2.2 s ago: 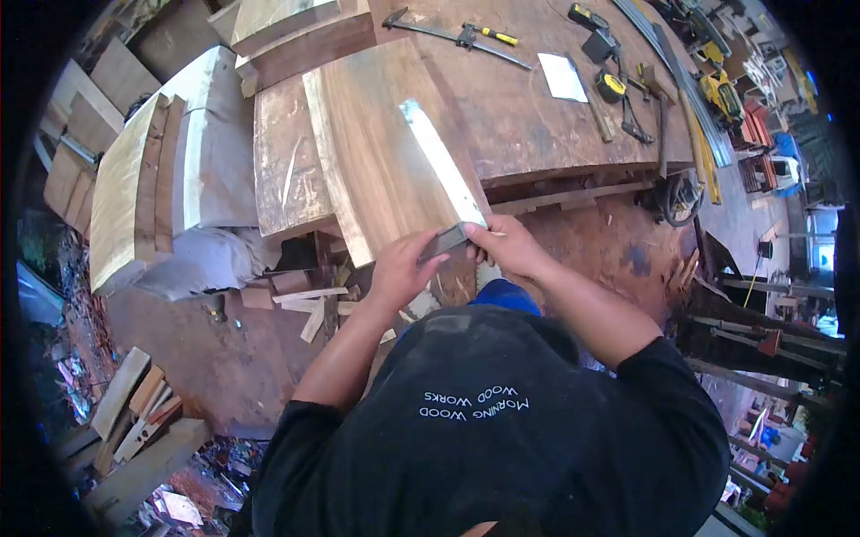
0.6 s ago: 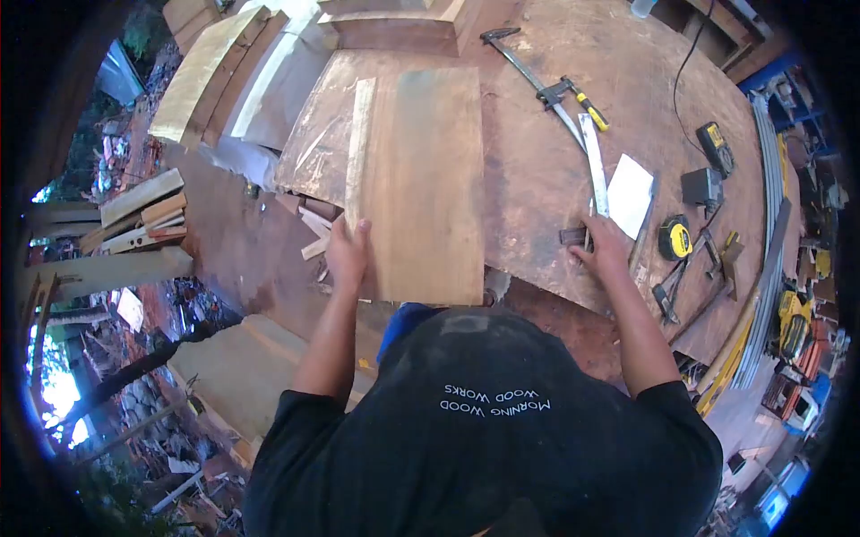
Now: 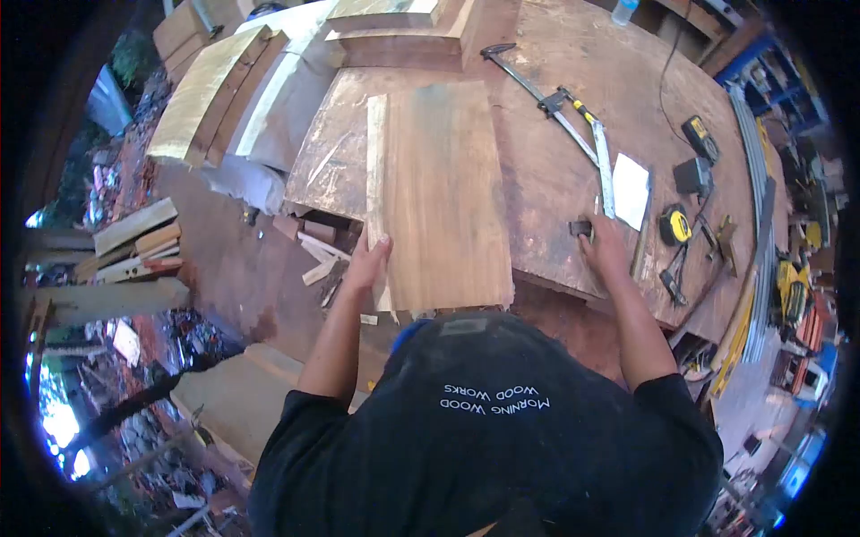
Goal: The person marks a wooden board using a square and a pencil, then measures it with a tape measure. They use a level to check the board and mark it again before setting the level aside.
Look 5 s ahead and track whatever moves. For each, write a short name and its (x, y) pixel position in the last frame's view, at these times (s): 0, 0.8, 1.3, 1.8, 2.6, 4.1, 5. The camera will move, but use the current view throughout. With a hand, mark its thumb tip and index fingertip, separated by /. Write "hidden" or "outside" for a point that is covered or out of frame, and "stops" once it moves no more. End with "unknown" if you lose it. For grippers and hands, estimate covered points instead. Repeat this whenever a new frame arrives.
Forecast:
live-edge wooden board: (438, 196) (434, 202) (444, 212) (434, 210) (446, 205) (440, 205) (426, 214)
wooden pencil: (595, 212) (598, 309) (630, 246) hidden hidden hidden hidden
left hand: (386, 236)/(374, 219) (377, 242)/(371, 222) (390, 255)/(384, 247) (385, 246)/(371, 229) (363, 117)/(367, 108) (366, 106)/(370, 107) (330, 138)/(324, 145)
right hand: (583, 238)/(588, 216) (572, 319)/(597, 300) (622, 264)/(625, 250) (594, 238)/(600, 217) (585, 242)/(593, 214) (585, 242)/(594, 215) (584, 240)/(598, 220)

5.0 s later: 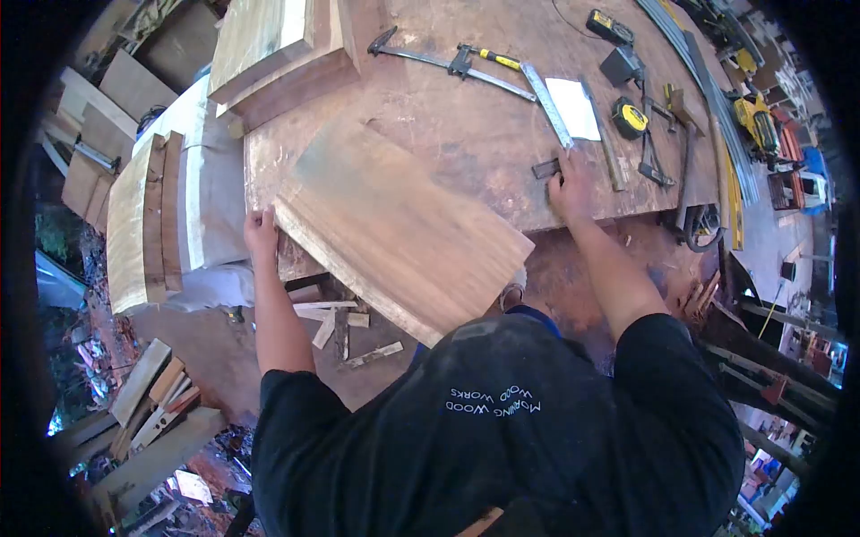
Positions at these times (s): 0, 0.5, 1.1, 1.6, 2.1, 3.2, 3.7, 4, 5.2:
live-edge wooden board: (396, 228) (391, 225) (404, 201) (412, 199) (435, 204) (439, 209) (453, 221) stops
wooden pencil: hidden (534, 218) (515, 198) (499, 181) (496, 124) hidden (513, 245) (524, 275) (557, 211)
yellow and black tape measure: (629, 118) (629, 118) (629, 118) (629, 118) (629, 118) (627, 115) (494, 270) (518, 312) (429, 352)
left hand: (269, 207)/(268, 217) (262, 240)/(261, 247) (397, 328)/(396, 341) (322, 257)/(316, 251) (414, 325)/(391, 299) (437, 298)/(439, 289) (504, 292)/(496, 265) (539, 324)/(517, 297) (453, 337)/(455, 333)
right hand: (557, 176)/(560, 150) (520, 236)/(511, 210) (418, 99)/(423, 81) (475, 213)/(493, 167) (478, 159)/(486, 132) (622, 121)/(628, 106) (522, 294)/(503, 239) (536, 299)/(528, 285) (555, 220)/(558, 218)

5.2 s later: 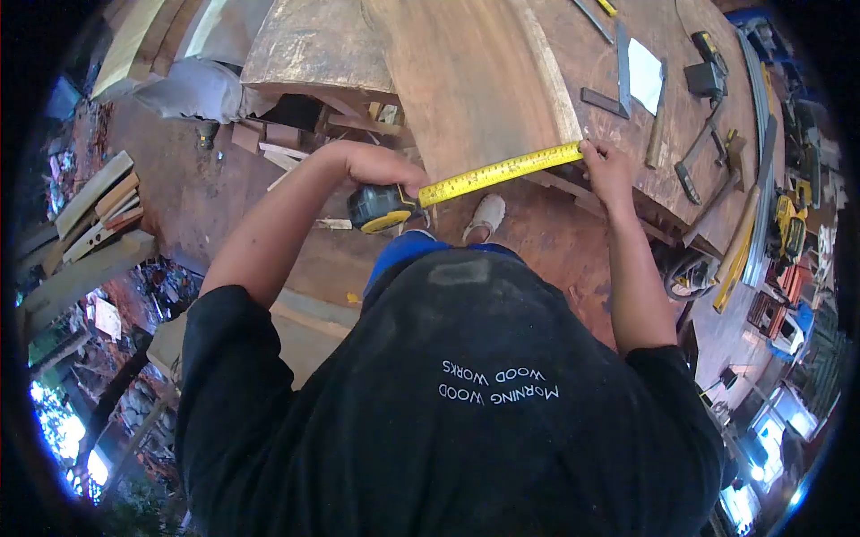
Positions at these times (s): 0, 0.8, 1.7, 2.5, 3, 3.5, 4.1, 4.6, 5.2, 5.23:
wooden pencil: (589, 138) (589, 132) (591, 134) (591, 136) (588, 135) (589, 133) (597, 131) (604, 151) (486, 187) (485, 188)
yellow and black tape measure: (382, 208) (396, 229) (414, 230) (405, 230) (401, 230) (407, 227) (407, 226) (398, 227) (392, 229) (391, 230)
left hand: (419, 195)/(421, 198) (430, 191)/(414, 186) (431, 186)/(417, 187) (428, 186)/(412, 184) (427, 189)/(414, 185) (431, 190)/(417, 186) (430, 188)/(415, 187) (425, 188)/(416, 186) stops
right hand: (583, 144)/(585, 148) (580, 138)/(581, 143) (592, 145)/(585, 150) (586, 146)/(585, 151) (583, 145)/(582, 150) (583, 146)/(582, 149) (591, 141)/(584, 143) (581, 151)/(582, 139) (468, 195)/(470, 188) (467, 196)/(470, 188)

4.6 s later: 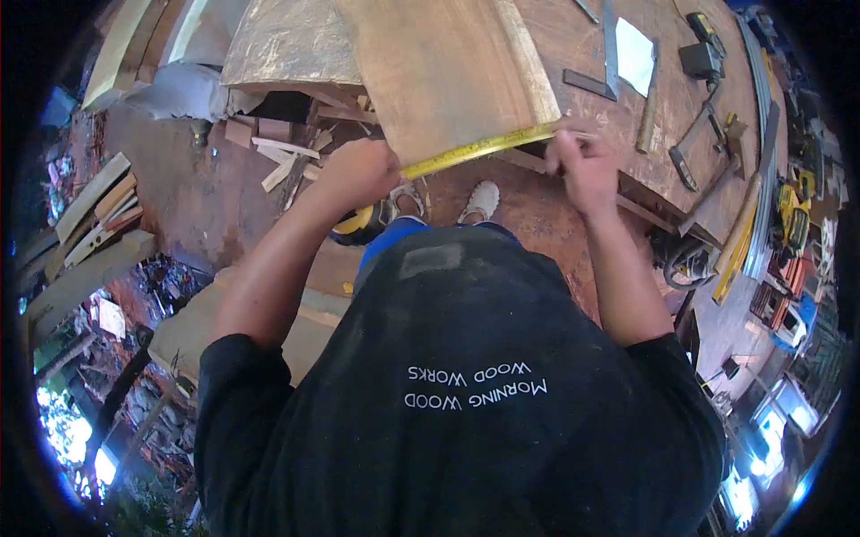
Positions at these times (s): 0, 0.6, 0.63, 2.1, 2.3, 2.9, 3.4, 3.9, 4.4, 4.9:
wooden pencil: (580, 134) (455, 177) (454, 178) (452, 177) (453, 176) (581, 130) (454, 171) stops
yellow and black tape measure: (359, 223) (365, 222) (364, 223) (364, 221) (364, 220) (364, 168) (358, 152) (334, 226) (333, 233) (334, 235)
left hand: (394, 180)/(386, 179) (395, 180)/(383, 173) (395, 180)/(382, 173) (395, 178)/(385, 173) (395, 178)/(384, 173) (404, 117)/(393, 132) (351, 90)/(363, 101) (317, 180)/(327, 187) (316, 187)/(325, 193) (320, 189)/(328, 196)
right hand: (554, 134)/(557, 122) (435, 186)/(438, 178) (434, 186)/(439, 178) (433, 184)/(441, 178) (433, 184)/(441, 178) (545, 111)/(536, 101) (444, 172)/(434, 163) (438, 181)/(442, 177) stops

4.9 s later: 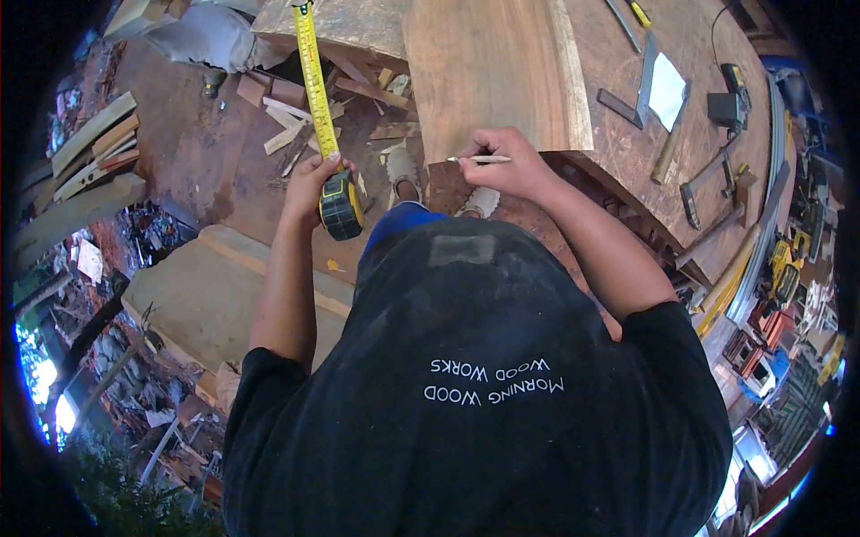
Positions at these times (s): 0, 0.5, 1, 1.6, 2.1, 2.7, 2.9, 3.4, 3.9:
metal try square: (646, 89) (646, 89) (646, 89) (646, 89) (646, 89) (638, 96) (680, 136) (450, 127) (423, 111)
wooden pencil: (481, 160) (480, 158) (481, 157) (532, 157) (619, 182) (679, 207) (693, 213) (514, 172) (497, 149)
yellow and black tape measure: (340, 205) (341, 206) (339, 209) (374, 171) (657, 195) (712, 196) (703, 204) stops
left hand: (338, 155)/(344, 163) (339, 155)/(345, 163) (338, 157)/(344, 165) (389, 100)/(401, 111) (626, 146)/(623, 125) (624, 132)/(626, 117) (653, 180)/(659, 161) (462, 204)/(459, 183) (430, 174)/(421, 152)
right hand: (465, 168)/(468, 163) (465, 168)/(469, 163) (465, 167)/(469, 162) (506, 166)/(496, 134) (702, 203)/(684, 186) (712, 187)/(732, 193) (680, 204)/(699, 192) (513, 204)/(505, 176) (495, 181)/(490, 154)

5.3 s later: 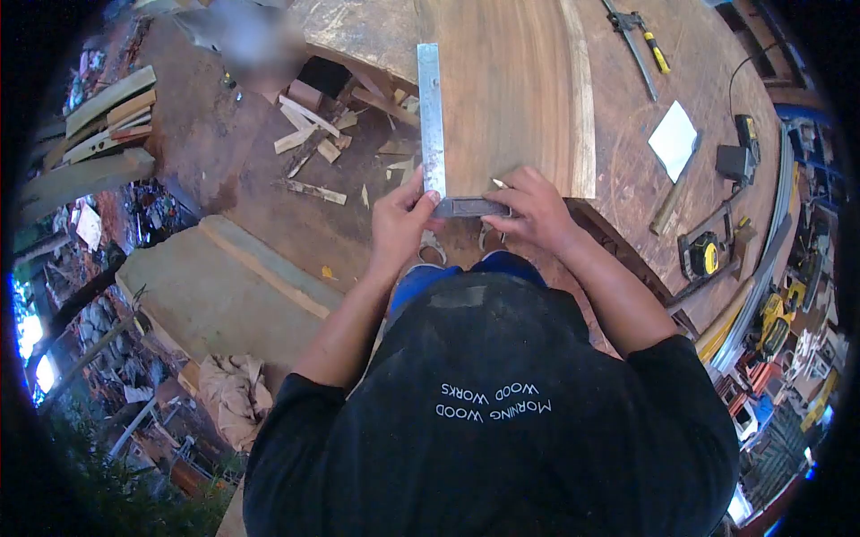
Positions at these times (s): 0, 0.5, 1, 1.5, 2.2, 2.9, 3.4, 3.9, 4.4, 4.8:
wooden pencil: (500, 184) (499, 185) (503, 185) (502, 184) (502, 184) (502, 185) (504, 182) (515, 171) (502, 183) (502, 185)

